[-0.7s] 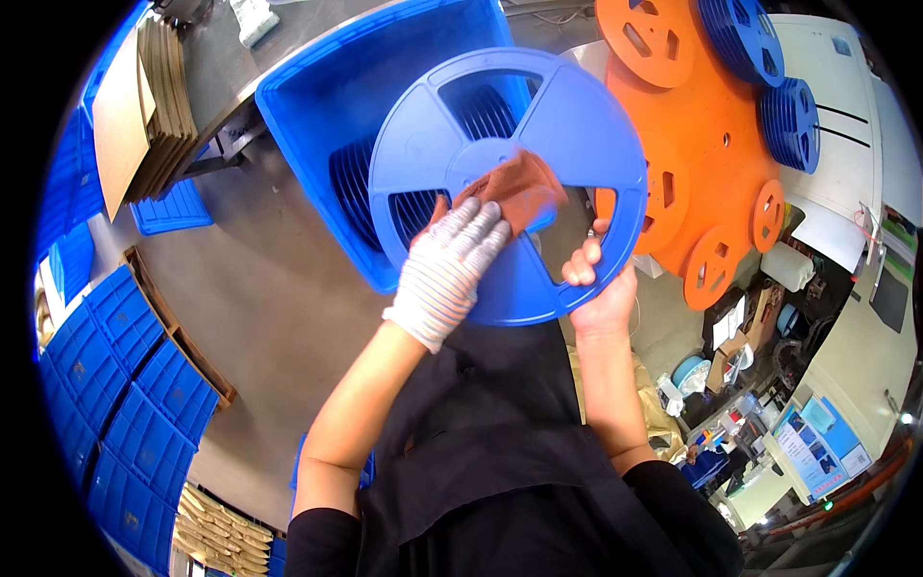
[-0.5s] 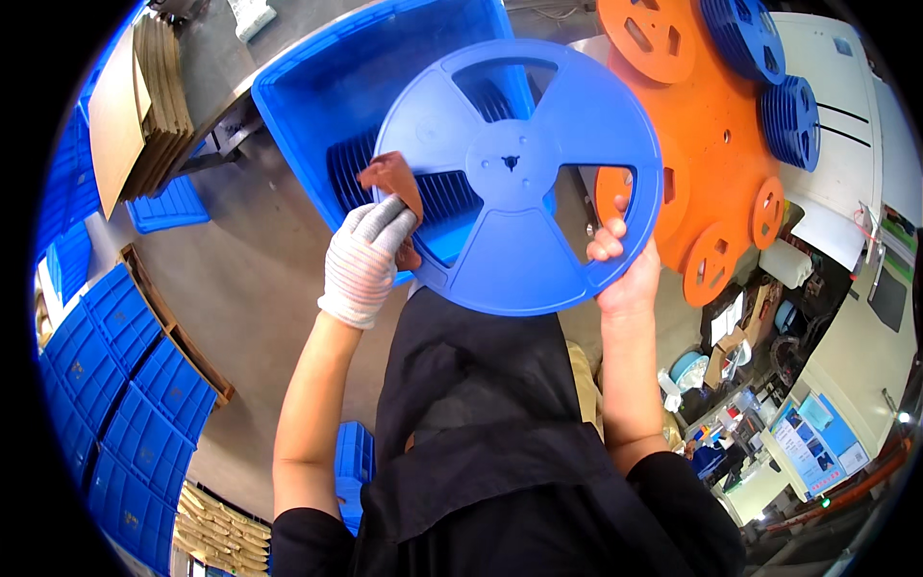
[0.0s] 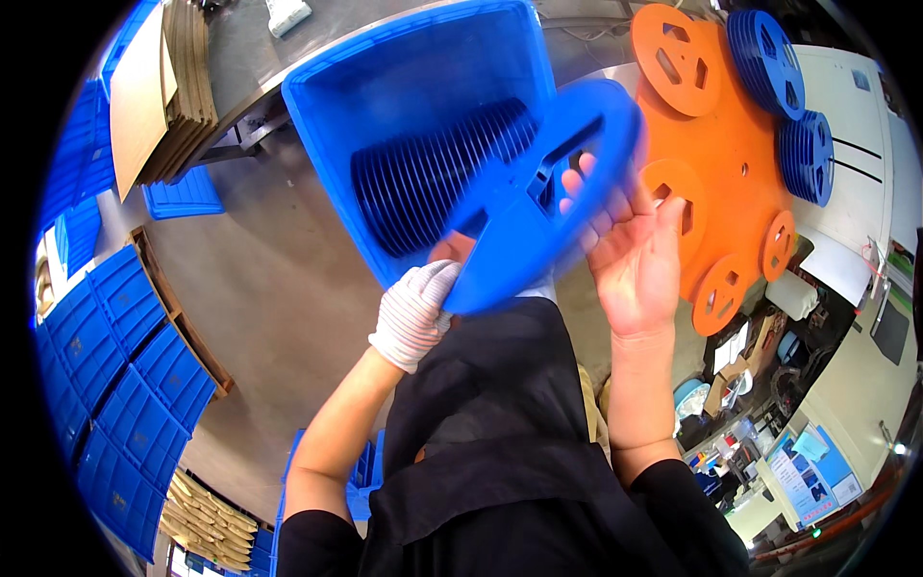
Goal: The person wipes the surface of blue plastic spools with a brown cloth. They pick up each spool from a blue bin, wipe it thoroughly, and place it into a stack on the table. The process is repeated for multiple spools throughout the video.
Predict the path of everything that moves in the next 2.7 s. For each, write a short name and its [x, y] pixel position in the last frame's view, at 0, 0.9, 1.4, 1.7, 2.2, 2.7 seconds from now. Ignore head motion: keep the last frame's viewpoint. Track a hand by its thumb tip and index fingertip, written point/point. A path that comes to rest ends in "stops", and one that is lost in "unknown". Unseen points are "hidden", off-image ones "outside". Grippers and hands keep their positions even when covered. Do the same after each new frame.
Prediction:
blue plastic spool: [537, 195] [442, 228] [344, 283] [336, 288] [362, 218] [365, 200]
brown cloth: [451, 252] [404, 317] [366, 359] [374, 355] [371, 264] [430, 327]
left hand: [449, 297]/[456, 269] [379, 326]/[387, 308] [360, 380]/[356, 367] [367, 380]/[363, 365] [380, 284]/[362, 270] [434, 336]/[421, 319]
right hand: [685, 200]/[623, 162] [642, 208]/[624, 192] [422, 217]/[414, 192] [407, 233]/[381, 220] [426, 224]/[397, 218] [373, 215]/[361, 181]

